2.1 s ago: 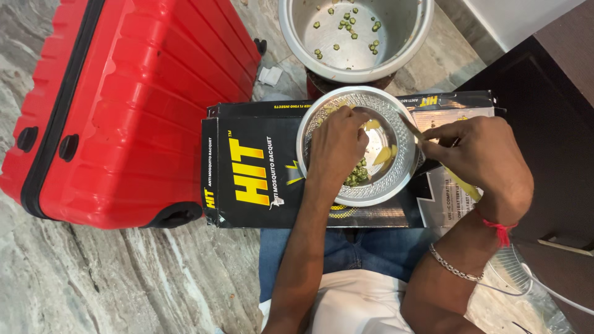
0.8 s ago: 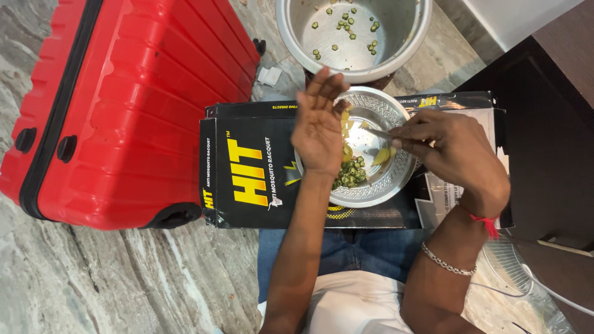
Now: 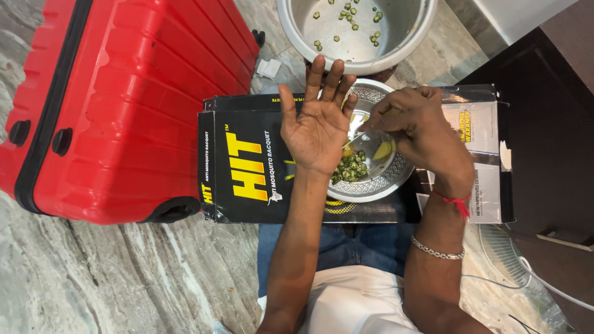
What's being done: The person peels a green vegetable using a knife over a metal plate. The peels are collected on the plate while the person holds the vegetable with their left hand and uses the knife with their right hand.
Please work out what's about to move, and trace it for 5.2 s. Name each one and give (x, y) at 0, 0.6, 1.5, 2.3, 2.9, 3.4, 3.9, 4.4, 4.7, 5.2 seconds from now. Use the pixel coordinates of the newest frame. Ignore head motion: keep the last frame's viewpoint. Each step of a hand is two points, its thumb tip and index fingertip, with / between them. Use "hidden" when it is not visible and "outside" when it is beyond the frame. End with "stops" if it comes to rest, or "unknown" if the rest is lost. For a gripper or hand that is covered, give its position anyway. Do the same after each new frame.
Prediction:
knife with yellow-green handle: (382, 123) (401, 137) (418, 131) (395, 158) (395, 157) (386, 155) (377, 144) (396, 139) (402, 139) (412, 132)
left hand: (279, 88)/(322, 65) (367, 169)/(385, 112) (351, 166)/(364, 115) (346, 159)/(361, 120) (345, 159)/(356, 119) (355, 162)/(365, 112) (348, 148)/(356, 102) (355, 129)/(345, 81) (343, 119)/(335, 79) (349, 136)/(356, 117)
right hand: (391, 134)/(370, 130) (413, 149)/(387, 141) (417, 136)/(412, 120) (381, 144)/(390, 132) (382, 146)/(386, 135) (372, 143)/(374, 133) (364, 141)/(368, 127) (378, 141)/(375, 127) (381, 143)/(380, 130) (400, 137)/(398, 123)

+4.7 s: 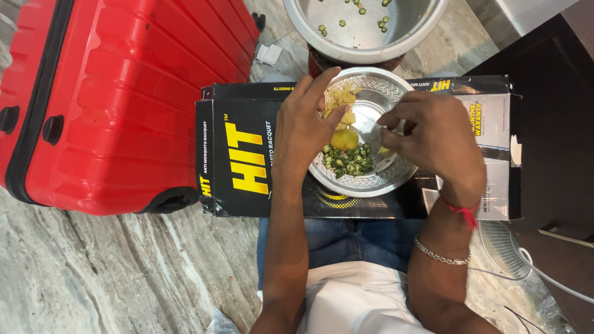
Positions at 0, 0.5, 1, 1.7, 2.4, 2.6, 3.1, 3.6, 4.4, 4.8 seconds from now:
knife with yellow-green handle: (407, 132) (417, 125) (421, 125) (433, 138) (437, 139) (441, 139) (441, 138) (440, 140) (438, 147) (419, 154)
long yellow ginger slice: (384, 148) (384, 148) (384, 148) (384, 148) (395, 136) (395, 134) (398, 130) (395, 127) (379, 114) (370, 107)
left hand: (345, 111)/(337, 68) (351, 128)/(358, 108) (325, 127)/(335, 103) (394, 156)/(400, 119) (392, 146)/(400, 125) (392, 144)/(402, 124) (387, 134)/(399, 118) (391, 141)/(396, 111) (376, 125)/(386, 95) (359, 108)/(360, 82)
right hand: (384, 136)/(384, 122) (404, 129)/(403, 114) (406, 130)/(404, 112) (419, 125)/(424, 104) (424, 131)/(423, 113) (430, 128)/(432, 108) (430, 128)/(433, 108) (428, 128)/(432, 108) (425, 139)/(427, 120) (406, 144)/(404, 129)

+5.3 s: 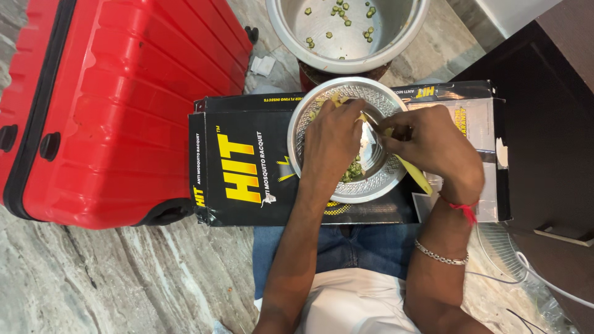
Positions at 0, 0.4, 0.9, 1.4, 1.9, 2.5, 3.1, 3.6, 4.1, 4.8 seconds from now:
knife with yellow-green handle: (396, 153) (397, 153) (394, 154) (391, 157) (392, 153) (384, 157) (390, 154) (384, 154) (396, 163) (380, 157)
left hand: (362, 124)/(362, 104) (361, 120)/(359, 117) (356, 126)/(356, 121) (357, 121)/(353, 121) (357, 121)/(351, 118) (355, 122)/(351, 122) (357, 124)/(350, 115) (356, 122)/(351, 117) stops
right hand: (386, 144)/(381, 126) (386, 145)/(380, 122) (382, 144)/(381, 131) (378, 149)/(374, 135) (384, 145)/(375, 125) (373, 148)/(372, 135) (379, 145)/(377, 131) (373, 144)/(365, 129) (383, 156)/(377, 138) (369, 147)/(362, 134)

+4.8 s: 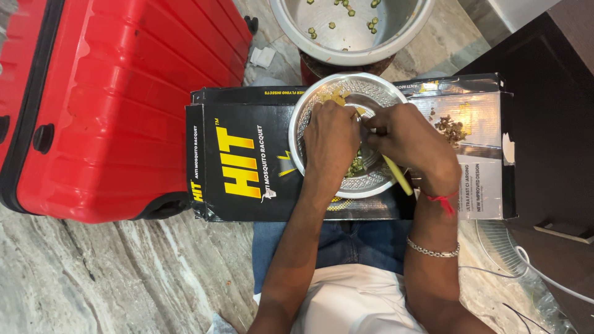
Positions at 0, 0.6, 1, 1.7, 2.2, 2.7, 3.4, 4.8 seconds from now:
knife with yellow-green handle: (383, 153) (391, 155) (383, 155) (394, 152) (384, 155) (391, 163) (384, 153) (381, 157)
right hand: (372, 143)/(365, 129) (381, 143)/(378, 130) (369, 142)/(364, 127) (382, 141)/(382, 128) (370, 141)/(365, 128) (380, 154)/(371, 138) (374, 141)/(367, 126) (369, 146)/(365, 133)

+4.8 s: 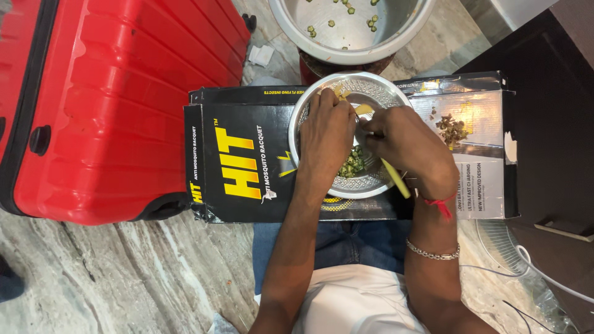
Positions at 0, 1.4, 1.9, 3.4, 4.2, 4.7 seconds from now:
knife with yellow-green handle: (381, 155) (400, 155) (402, 156) (390, 123) (421, 112) (433, 112)
long yellow ginger slice: (363, 109) (363, 109) (356, 106) (348, 94) hidden hidden
left hand: (354, 115)/(348, 112) (358, 115)/(355, 101) (351, 109)/(353, 100) (338, 123)/(355, 101) (348, 111)/(347, 104) (343, 108)/(341, 83)
right hand: (369, 144)/(365, 131) (388, 142)/(391, 135) (390, 141)/(385, 121) (376, 123)/(362, 107) (396, 112)/(397, 98) (407, 114)/(412, 97)

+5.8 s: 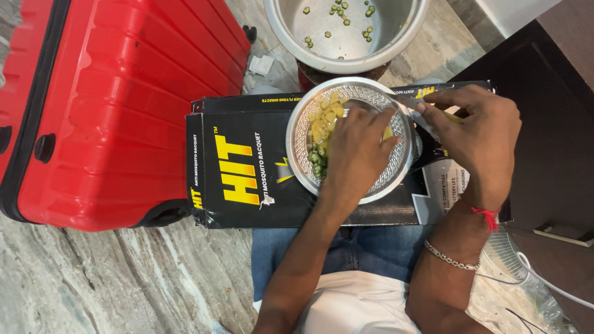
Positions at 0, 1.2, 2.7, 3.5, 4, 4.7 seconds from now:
knife with yellow-green handle: (441, 114) (433, 119) (425, 123) (409, 131) (400, 138) (393, 149)
thin yellow ginger slice: (387, 134) (385, 146) (356, 116) hidden hidden hidden
left hand: (398, 143)/(392, 109) (381, 147)/(382, 132) (355, 123)/(355, 109) (353, 116)/(351, 100) (357, 119)/(354, 105) (352, 135)/(351, 110)
right hand: (420, 105)/(432, 95) (420, 115)/(431, 101) (416, 128)/(418, 111) (399, 134)/(397, 117) (391, 138)/(387, 121) (382, 144)/(380, 127)

